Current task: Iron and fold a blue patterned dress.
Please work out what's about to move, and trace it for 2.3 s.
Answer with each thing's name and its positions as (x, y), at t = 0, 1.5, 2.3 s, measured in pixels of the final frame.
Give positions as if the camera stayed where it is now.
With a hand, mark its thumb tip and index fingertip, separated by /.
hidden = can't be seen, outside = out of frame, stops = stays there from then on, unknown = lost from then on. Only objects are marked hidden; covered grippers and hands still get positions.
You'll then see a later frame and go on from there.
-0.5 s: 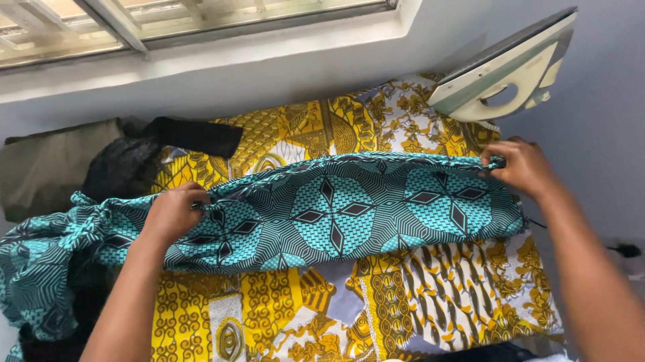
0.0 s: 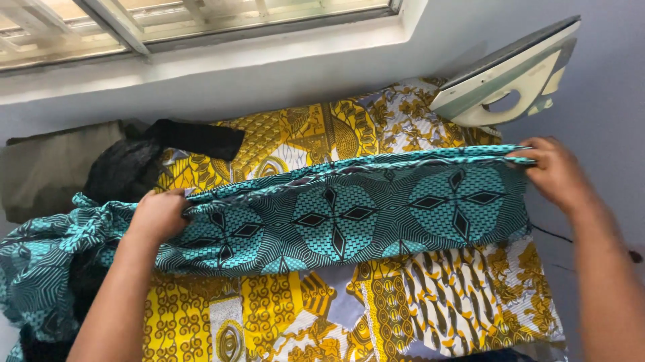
blue patterned dress: (292, 221) (258, 288) (254, 235)
left hand: (190, 221)/(185, 210) (47, 293)/(46, 275) (100, 221)/(76, 228)
right hand: (534, 170)/(515, 154) (529, 212)/(520, 211) (448, 160)/(452, 148)

